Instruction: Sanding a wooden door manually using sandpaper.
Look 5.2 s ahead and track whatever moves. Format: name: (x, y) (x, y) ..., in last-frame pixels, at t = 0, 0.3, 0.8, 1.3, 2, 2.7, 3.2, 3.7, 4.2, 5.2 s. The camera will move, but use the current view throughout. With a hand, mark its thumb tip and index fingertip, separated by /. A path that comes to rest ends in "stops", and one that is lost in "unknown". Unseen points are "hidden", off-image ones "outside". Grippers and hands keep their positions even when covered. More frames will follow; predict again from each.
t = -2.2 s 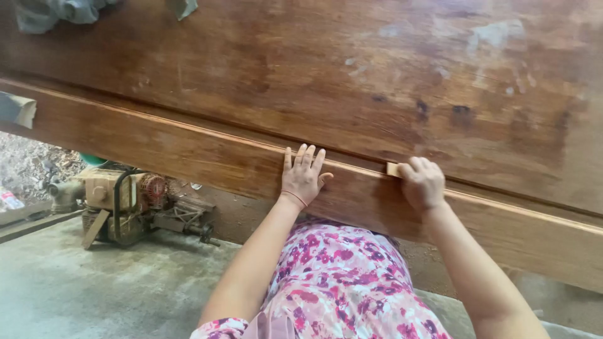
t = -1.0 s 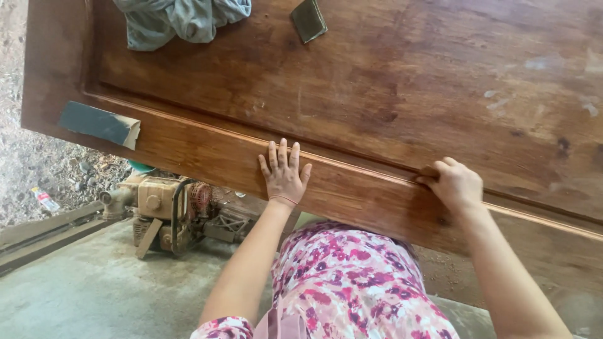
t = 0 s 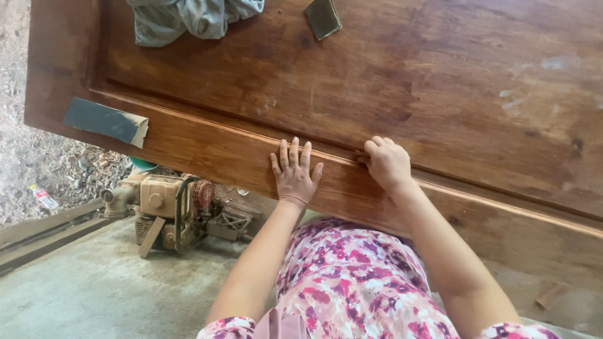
small folded tan sandpaper: (369, 155) (483, 187) (452, 182) (551, 212) outside (575, 231) outside (564, 228) outside (388, 172)
left hand: (321, 164)/(306, 141) (322, 165)/(307, 142) (367, 188)/(352, 161) (442, 207)/(431, 181) (502, 232)/(495, 206) (514, 232)/(516, 213) (506, 221)/(500, 208) (541, 242)/(563, 212) (585, 251)/(585, 232) (387, 171)/(389, 173)
right hand: (380, 153)/(372, 150) (485, 187)/(483, 175) (469, 180)/(460, 176) (566, 208)/(559, 207) outside (582, 232)/(572, 226) outside (556, 224)/(550, 218) outside outside

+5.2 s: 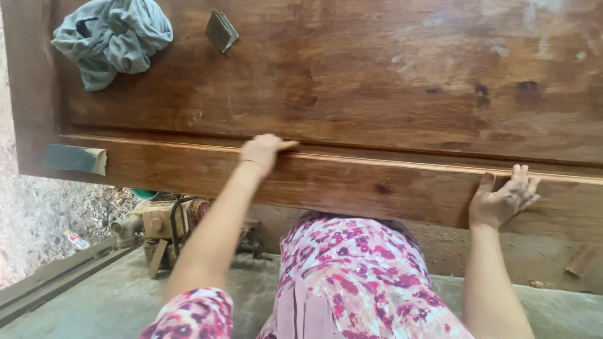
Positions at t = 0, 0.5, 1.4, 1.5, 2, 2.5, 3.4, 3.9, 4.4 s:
small folded tan sandpaper: (281, 146) (372, 164) (256, 157) (270, 158) (261, 157) (358, 173) (326, 166) (325, 171) (415, 182)
left hand: (278, 145)/(284, 147) (362, 158)/(360, 162) (250, 156)/(255, 156) (262, 155)/(267, 157) (259, 154)/(259, 154) (349, 167)/(348, 170) (317, 164)/(320, 166) (315, 170)/(320, 168) (402, 180)/(402, 182)
right hand: (488, 173)/(518, 167) (484, 171)/(514, 169) (483, 170)/(513, 166) (484, 170)/(514, 167) (490, 174)/(518, 170) (487, 175)/(512, 171) (393, 184)/(414, 164) (570, 253)/(601, 254) outside

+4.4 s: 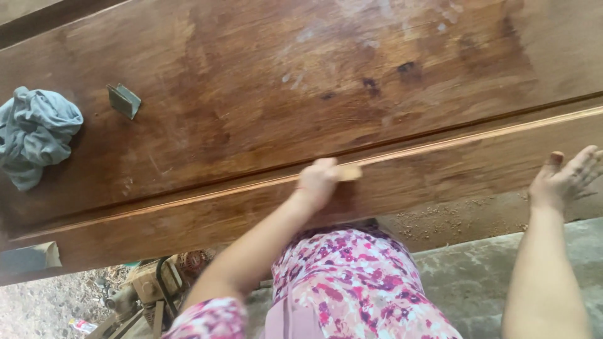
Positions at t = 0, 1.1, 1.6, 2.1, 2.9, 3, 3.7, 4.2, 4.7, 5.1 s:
small folded tan sandpaper: (344, 173) (409, 164) (411, 163) (482, 147) (347, 199) (410, 197) (401, 201) (384, 203) (305, 210) (456, 182)
left hand: (331, 175)/(333, 176) (396, 162)/(400, 163) (398, 163)/(404, 163) (467, 149)/(476, 142) (376, 205)/(361, 177) (432, 224)/(429, 188) (405, 206)/(403, 180) (412, 200)/(392, 180) (318, 201)/(292, 197) (473, 185)/(466, 163)
right hand: (556, 150)/(597, 147) (558, 148)/(602, 149) (553, 150)/(596, 150) (549, 152)/(592, 153) (570, 143)/outside (575, 140)/outside (581, 132)/outside (578, 132)/outside (575, 128)/outside (574, 133)/outside

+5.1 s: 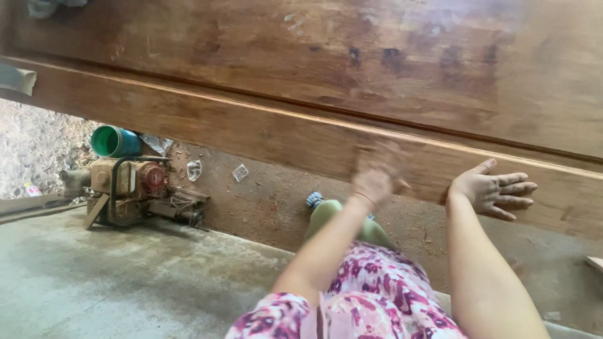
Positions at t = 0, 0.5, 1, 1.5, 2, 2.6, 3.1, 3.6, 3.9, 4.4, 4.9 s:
small folded tan sandpaper: (382, 165) (387, 168) (358, 159) (274, 144) (288, 153) (271, 163) (330, 173) (349, 183) (237, 163) (293, 163) (385, 190)
left hand: (395, 173)/(396, 150) (428, 200)/(423, 162) (391, 179)/(380, 142) (310, 141)/(290, 117) (301, 149)/(307, 122) (289, 161)/(290, 138) (343, 184)/(349, 164) (353, 193)/(365, 177) (268, 157)/(262, 141) (311, 168)/(319, 153) (382, 191)/(396, 175)
right hand: (494, 158)/(532, 178) (497, 160)/(534, 180) (499, 164)/(536, 184) (496, 163)/(534, 180) (500, 162)/(537, 180) (503, 164)/(541, 183) (508, 165)/(546, 186) (507, 164)/(545, 183) (505, 166)/(543, 185) (506, 167)/(543, 187) (504, 164)/(541, 182)

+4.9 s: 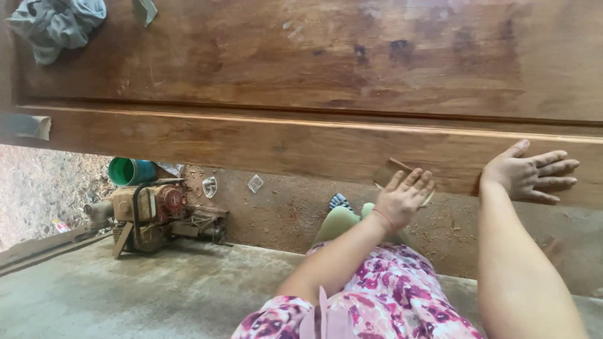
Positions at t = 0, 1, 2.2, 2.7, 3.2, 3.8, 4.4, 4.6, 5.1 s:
small folded tan sandpaper: (401, 180) (290, 143) (303, 155) (391, 159) (503, 157) (343, 129) (383, 157) (335, 147) (434, 167)
left hand: (399, 182)/(411, 163) (331, 143)/(313, 121) (345, 161)/(332, 137) (399, 166)/(382, 144) (369, 279)/(362, 282) (350, 270)/(343, 265) (361, 292)/(363, 293) (350, 280)/(349, 278) (370, 288)/(374, 293)
right hand: (528, 138)/(572, 152) (527, 137)/(571, 151) (523, 146)/(566, 156) (407, 153)/(398, 124) (489, 188)/(473, 149) (337, 160)/(322, 126) (378, 190)/(359, 155) (326, 179)/(313, 148) (429, 182)/(406, 164)

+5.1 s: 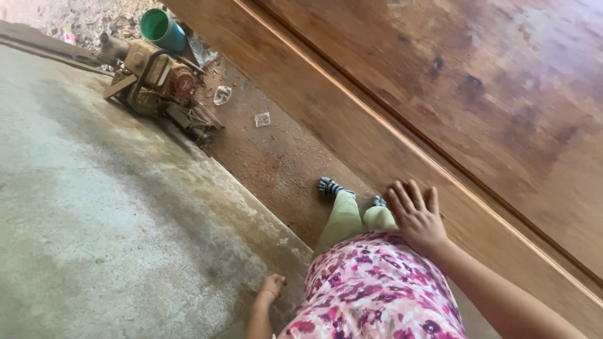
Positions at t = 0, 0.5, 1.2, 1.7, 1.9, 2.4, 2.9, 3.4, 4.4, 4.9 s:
small folded tan sandpaper: (409, 204) (342, 155) (322, 123) (388, 192) (400, 175) (417, 200) (342, 120) (430, 200) (409, 185) (408, 179)
left hand: (285, 272)/(286, 279) (279, 265)/(279, 268) (279, 257)/(279, 258) (282, 252)/(283, 254) (283, 245)/(282, 247) (278, 266)/(276, 265) (268, 253)/(268, 253) (277, 266)/(278, 266) (278, 267)/(279, 266) (281, 257)/(281, 255)
right hand: (396, 214)/(390, 188) (328, 168)/(323, 142) (310, 134)/(301, 113) (385, 206)/(376, 185) (402, 182)/(407, 158) (396, 219)/(398, 187) (321, 141)/(326, 110) (405, 215)/(411, 182) (385, 204)/(390, 171) (384, 198)/(391, 163)

